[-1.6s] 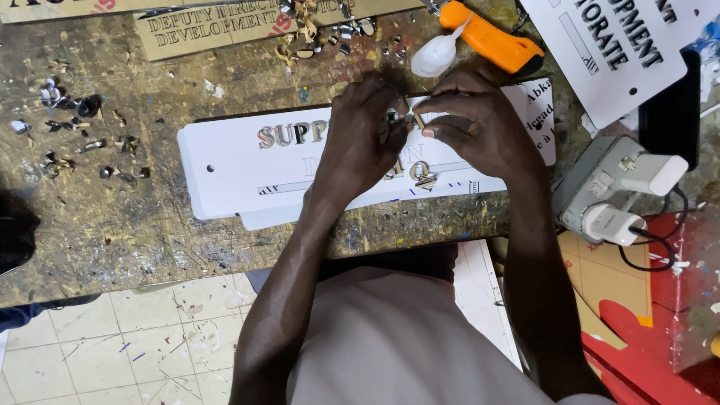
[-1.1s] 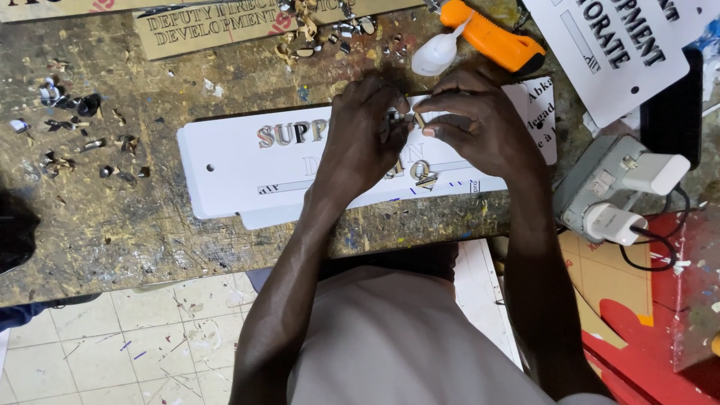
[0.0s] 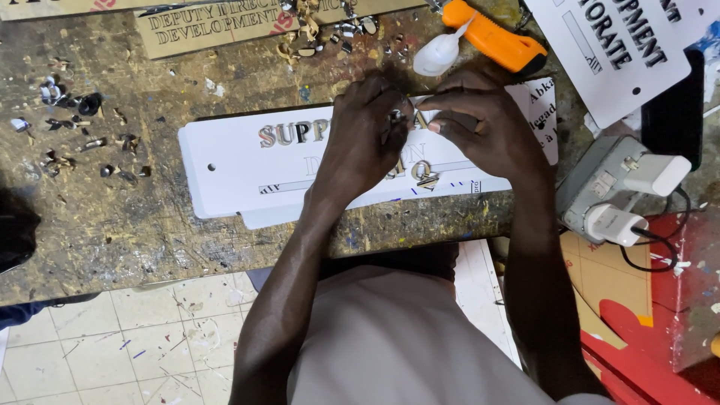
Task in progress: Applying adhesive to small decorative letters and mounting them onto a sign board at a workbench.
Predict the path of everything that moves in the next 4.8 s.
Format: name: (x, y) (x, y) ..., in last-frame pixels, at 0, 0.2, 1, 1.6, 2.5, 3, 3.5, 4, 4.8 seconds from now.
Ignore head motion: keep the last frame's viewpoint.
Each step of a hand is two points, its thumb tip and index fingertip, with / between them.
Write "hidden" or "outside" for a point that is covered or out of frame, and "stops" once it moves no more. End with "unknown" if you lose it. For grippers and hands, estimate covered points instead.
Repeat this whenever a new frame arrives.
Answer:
left hand: (399, 125)/(406, 111) (394, 119)/(403, 114) (406, 123)/(404, 114) (406, 123)/(404, 112) (406, 116)/(415, 105) (409, 115)/(427, 83) (412, 113)/(432, 105) (390, 149)/(416, 133) (390, 146)/(420, 122)
right hand: (428, 124)/(417, 106) (432, 124)/(416, 108) (426, 125)/(417, 110) (423, 119)/(426, 120) (425, 125)/(426, 123) (427, 125)/(428, 124) (428, 126)/(429, 118) (442, 141)/(424, 133) (452, 161)/(424, 141)

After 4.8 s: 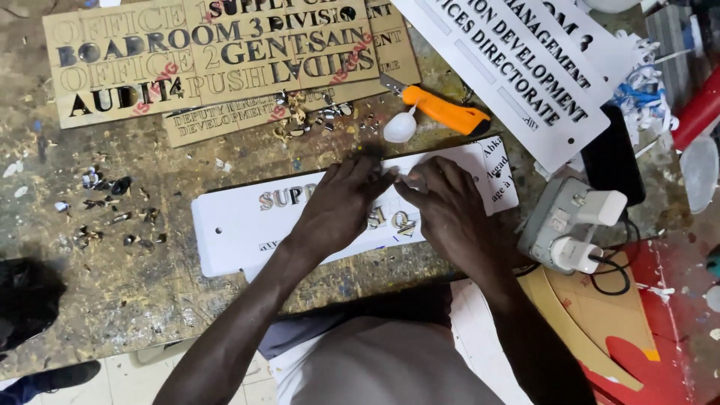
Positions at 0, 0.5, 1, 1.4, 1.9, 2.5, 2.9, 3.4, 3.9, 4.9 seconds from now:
gold letter A: (398, 178) (392, 177) (399, 180) (331, 184) stops
gold letter I: hidden hidden (444, 192) (440, 189) (436, 194) hidden hidden hidden (343, 228) (348, 228)
left hand: (370, 199)/(392, 179) (373, 199)/(391, 184) (377, 202)/(400, 180) (376, 200)/(388, 184) (429, 201)/(431, 183) (372, 210)/(367, 193) (360, 208)/(355, 194) (287, 221)/(285, 206) (345, 230)/(343, 213) (349, 233)/(342, 221)
right hand: (426, 208)/(399, 194) (426, 204)/(399, 190) (497, 179)/(483, 155) (444, 196)/(438, 185) (437, 200)/(439, 192) (480, 188)/(486, 168) (480, 185)/(495, 160) (425, 209)/(429, 181) (353, 231)/(350, 224) (360, 228)/(358, 219)

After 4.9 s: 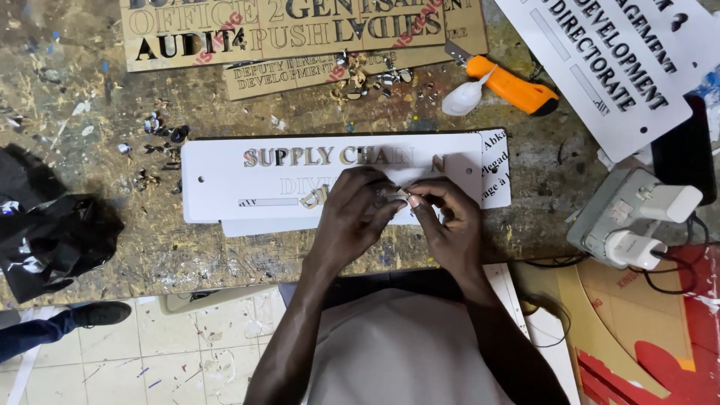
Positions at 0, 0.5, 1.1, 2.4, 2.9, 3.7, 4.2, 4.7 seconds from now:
white glue bottle: (462, 98) (462, 98) (462, 98) (490, 136) (486, 147) (477, 143) stops
gold letter I: (405, 196) (396, 191) (362, 174) (341, 141) (320, 130) (325, 132) stops
left hand: (400, 203)/(395, 190) (395, 202)/(389, 185) (371, 191)/(368, 172) (343, 151)/(333, 131) (324, 143)/(312, 126) (327, 147)/(318, 132) stops
right hand: (415, 198)/(414, 189) (409, 194)/(408, 187) (464, 144)/(478, 127) (495, 136)/(495, 127) (492, 145)/(491, 140) (478, 147)/(484, 138) stops

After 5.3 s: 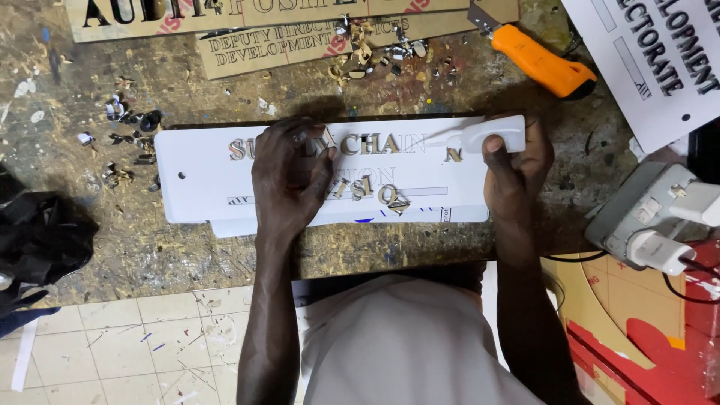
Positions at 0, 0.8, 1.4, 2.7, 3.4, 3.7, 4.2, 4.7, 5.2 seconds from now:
white glue bottle: (493, 135) (524, 114) (477, 80) stops
gold letter I: (330, 138) (352, 157) (399, 177) (406, 151) (400, 147) stops
left hand: (330, 149)/(320, 132) (352, 169)/(349, 153) (396, 192)/(399, 172) (377, 150)/(390, 136) (379, 146)/(387, 132) (377, 137)/(388, 132) stops
right hand: (498, 142)/(501, 128) (502, 125)/(527, 89) (513, 113)/(549, 92) (414, 155)/(409, 140) (405, 154)/(400, 139) stops

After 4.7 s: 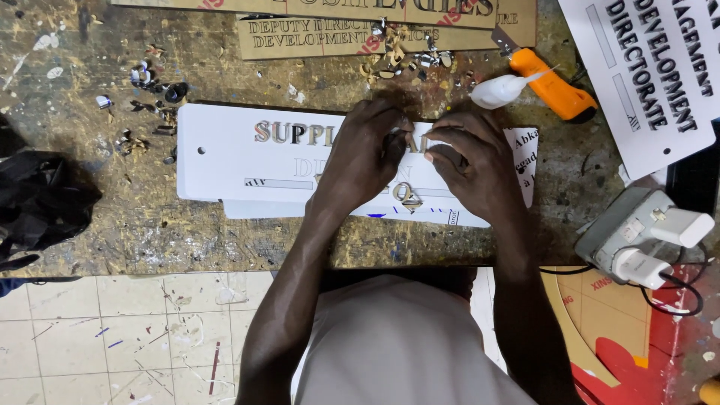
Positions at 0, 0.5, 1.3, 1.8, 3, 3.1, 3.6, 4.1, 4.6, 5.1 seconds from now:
left hand: (405, 135)/(413, 127) (409, 133)/(413, 128) (407, 135)/(411, 128) (408, 134)/(411, 129) (419, 140)/(415, 125) (420, 141)/(412, 132) (415, 142)/(424, 131) (417, 142)/(426, 120) (415, 141)/(421, 131) (421, 141)/(418, 138)
right hand: (428, 148)/(425, 135) (427, 150)/(425, 135) (425, 150)/(424, 135) (425, 149)/(424, 135) (434, 151)/(431, 133) (441, 148)/(438, 145) (448, 160)/(429, 154) (432, 153)/(434, 157) (433, 153)/(436, 151) (436, 155)/(434, 146)

